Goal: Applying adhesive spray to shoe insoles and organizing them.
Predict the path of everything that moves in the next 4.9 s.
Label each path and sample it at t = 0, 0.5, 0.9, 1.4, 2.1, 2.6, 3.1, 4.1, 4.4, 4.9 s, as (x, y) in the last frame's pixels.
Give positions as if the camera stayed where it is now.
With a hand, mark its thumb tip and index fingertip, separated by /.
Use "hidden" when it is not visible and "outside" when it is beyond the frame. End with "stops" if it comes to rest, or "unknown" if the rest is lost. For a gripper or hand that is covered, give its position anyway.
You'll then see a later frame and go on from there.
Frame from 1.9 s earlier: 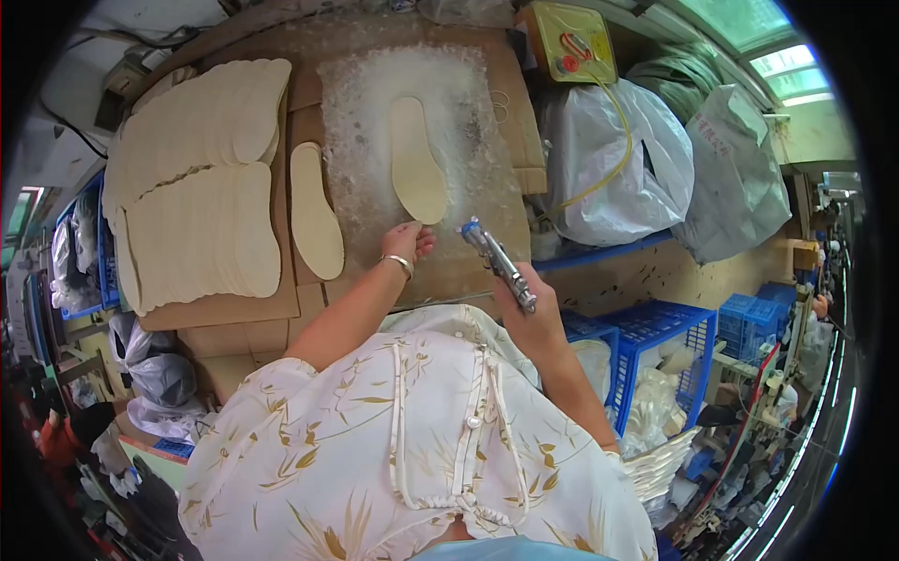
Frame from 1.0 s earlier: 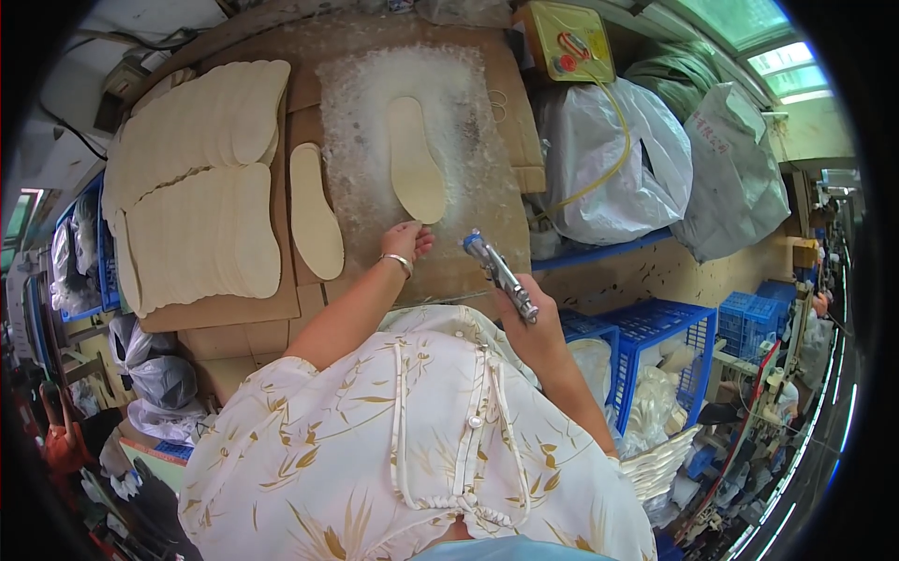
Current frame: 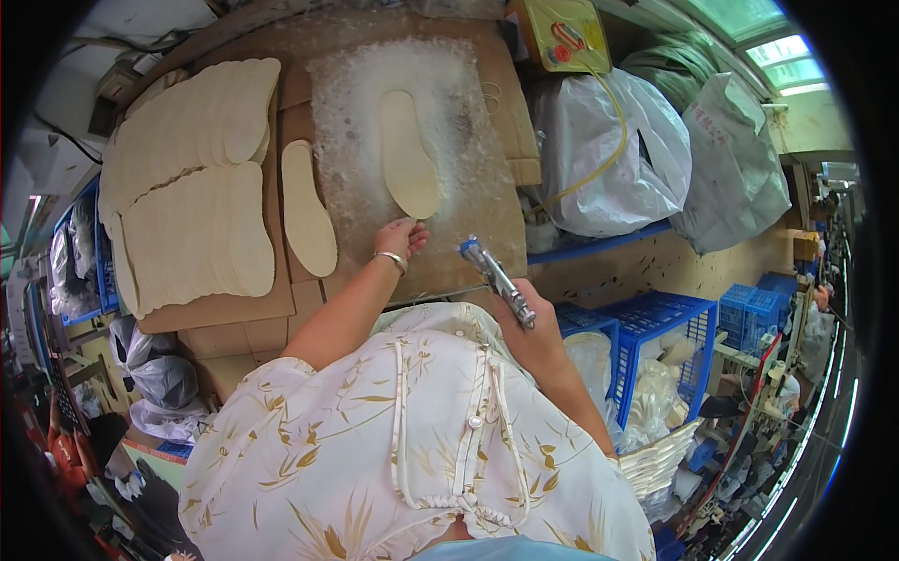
metal spray gun with blue nozzle: (497, 280) (495, 283) (506, 285) (509, 277) (502, 290) (506, 241) (518, 222) (395, 236) (394, 240) (404, 255)
cream shoe insole: (407, 154) (407, 154) (407, 154) (407, 154) (407, 154) (407, 154) (363, 136) (122, 246) (132, 258) (126, 259)
right hand: (495, 297)/(507, 294) (488, 308)/(500, 300) (497, 306)/(509, 301) (500, 295)/(512, 292) (501, 306)/(512, 302) (501, 263)/(509, 258) (522, 241)/(511, 244) (392, 254)/(402, 257) (390, 259)/(400, 260) (398, 273)/(406, 274)

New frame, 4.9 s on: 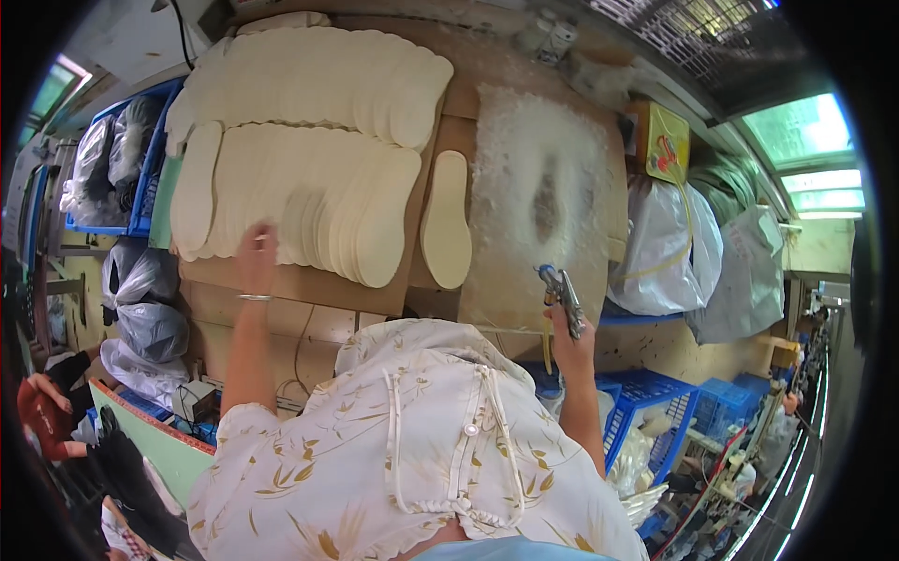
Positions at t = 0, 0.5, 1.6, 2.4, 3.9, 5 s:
metal spray gun with blue nozzle: (563, 297) (591, 317) (632, 328) (634, 270) (632, 275) (625, 289)
cream shoe insole: (445, 220) (446, 220) (537, 198) stops
left hand: (274, 233)/(266, 227) (449, 264)/(424, 241) (516, 232)/(507, 234) (527, 253)/(526, 259) stops
right hand: (558, 310)/(556, 312) (586, 329)/(583, 331) (628, 338)/(621, 340) (628, 282)/(626, 284) (628, 285)/(626, 287) (622, 304)/(624, 303)

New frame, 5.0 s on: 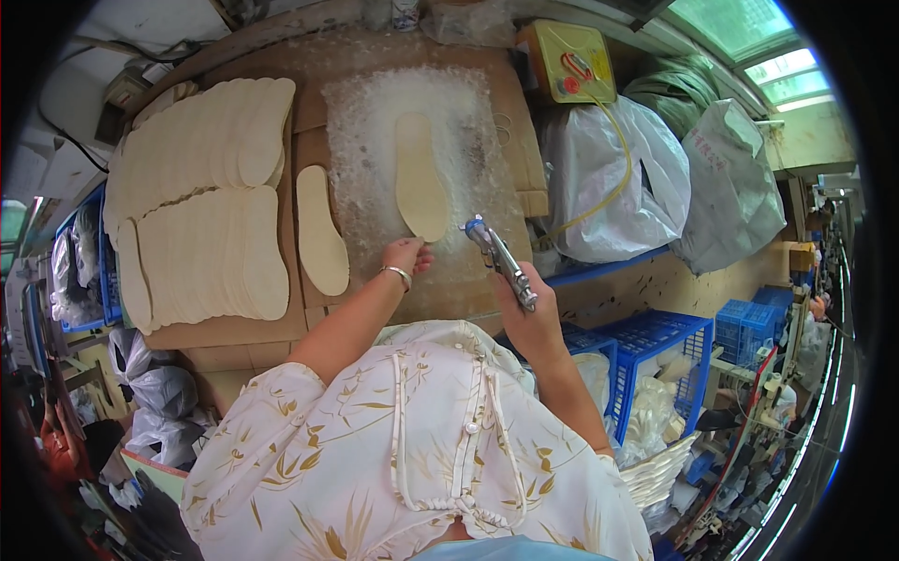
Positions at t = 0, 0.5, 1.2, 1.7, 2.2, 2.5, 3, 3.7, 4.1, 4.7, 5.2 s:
metal spray gun with blue nozzle: (501, 259) (508, 261) (496, 283) (506, 287) (494, 304) (499, 308) (499, 309) (504, 306) (509, 305) (505, 308) (515, 275)
right hand: (498, 280)/(507, 276) (500, 282)/(509, 278) (493, 300)/(503, 296) (497, 310)/(504, 305) (491, 322)/(502, 316) (495, 325)/(505, 321) (491, 332)/(501, 325) (498, 321)/(507, 317) (502, 323)/(511, 321) (496, 326)/(507, 324) (508, 296)/(514, 289)

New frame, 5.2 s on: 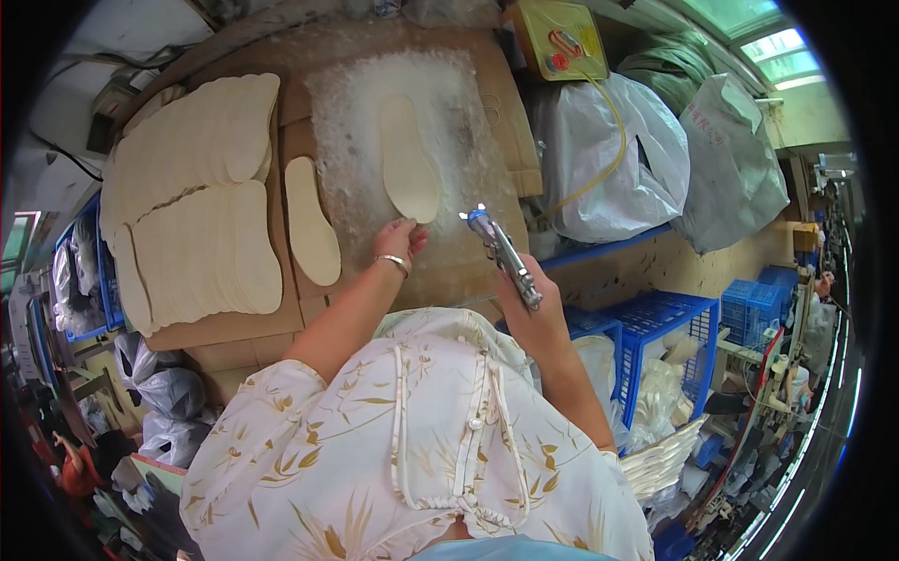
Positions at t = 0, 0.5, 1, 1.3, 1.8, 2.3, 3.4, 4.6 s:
metal spray gun with blue nozzle: (504, 255) (514, 246) (423, 259) (385, 271) (381, 285) (415, 290) (504, 270) (485, 212)
cream shoe insole: (407, 160) (359, 155) (140, 257) (127, 265) (137, 276) stops
cream shoe insole: (310, 223) (310, 223) (310, 223) (310, 223) (310, 223) (310, 223) (335, 197) (407, 167)
left hand: (413, 219)/(412, 219) (336, 194)/(338, 187) (148, 298)/(146, 287) (134, 307)/(134, 300) (152, 320)/(152, 317) (177, 301)/(177, 298) (319, 212)/(311, 208) (417, 226)/(419, 230)
right hand: (497, 277)/(503, 270) (516, 265)/(508, 268) (425, 275)/(427, 283) (384, 286)/(393, 292) (378, 302)/(387, 304) (409, 310)/(417, 299) (504, 290)/(503, 281) (474, 233)/(484, 231)

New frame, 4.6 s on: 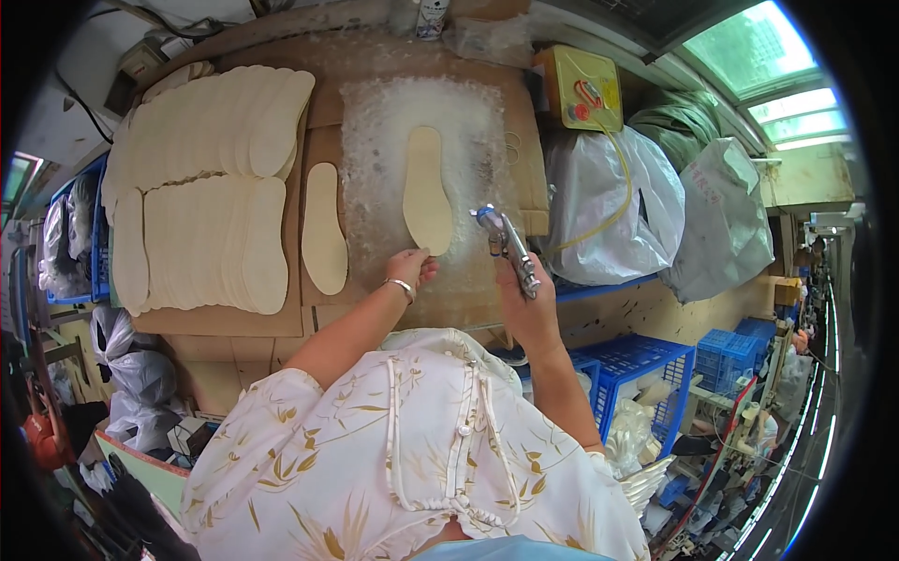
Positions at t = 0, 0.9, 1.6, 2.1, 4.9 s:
metal spray gun with blue nozzle: (508, 248) (508, 250) (510, 251) (504, 265) (501, 298)
right hand: (497, 266)/(504, 265) (500, 267)/(505, 267) (501, 267)/(508, 268) (496, 282)/(503, 282) (491, 318)/(500, 314)

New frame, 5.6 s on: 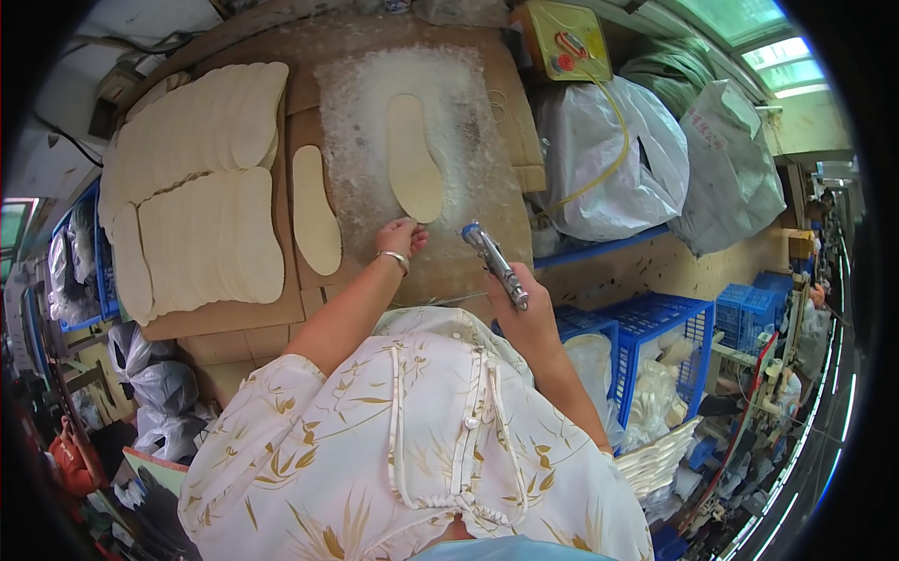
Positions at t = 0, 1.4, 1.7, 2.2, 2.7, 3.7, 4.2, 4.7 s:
metal spray gun with blue nozzle: (496, 264) (505, 279) (494, 274) (499, 277) (505, 256) (433, 260) (385, 280) (405, 285)
cream shoe insole: (412, 158) (412, 158) (412, 158) (412, 158) (414, 157) (154, 222) (146, 250) (139, 257)
left hand: (413, 221)/(414, 221) (408, 228)/(409, 221) (408, 229)/(409, 222) (408, 231)/(409, 222) (415, 221)/(415, 221) (153, 273)/(150, 263) (152, 301)/(152, 296) (153, 312)/(155, 310)
right hand: (487, 285)/(498, 279) (496, 297)/(507, 295) (485, 295)/(497, 289) (493, 295)/(503, 292) (499, 272)/(510, 269) (435, 278)/(441, 281) (386, 298)/(396, 301) (405, 304)/(411, 295)

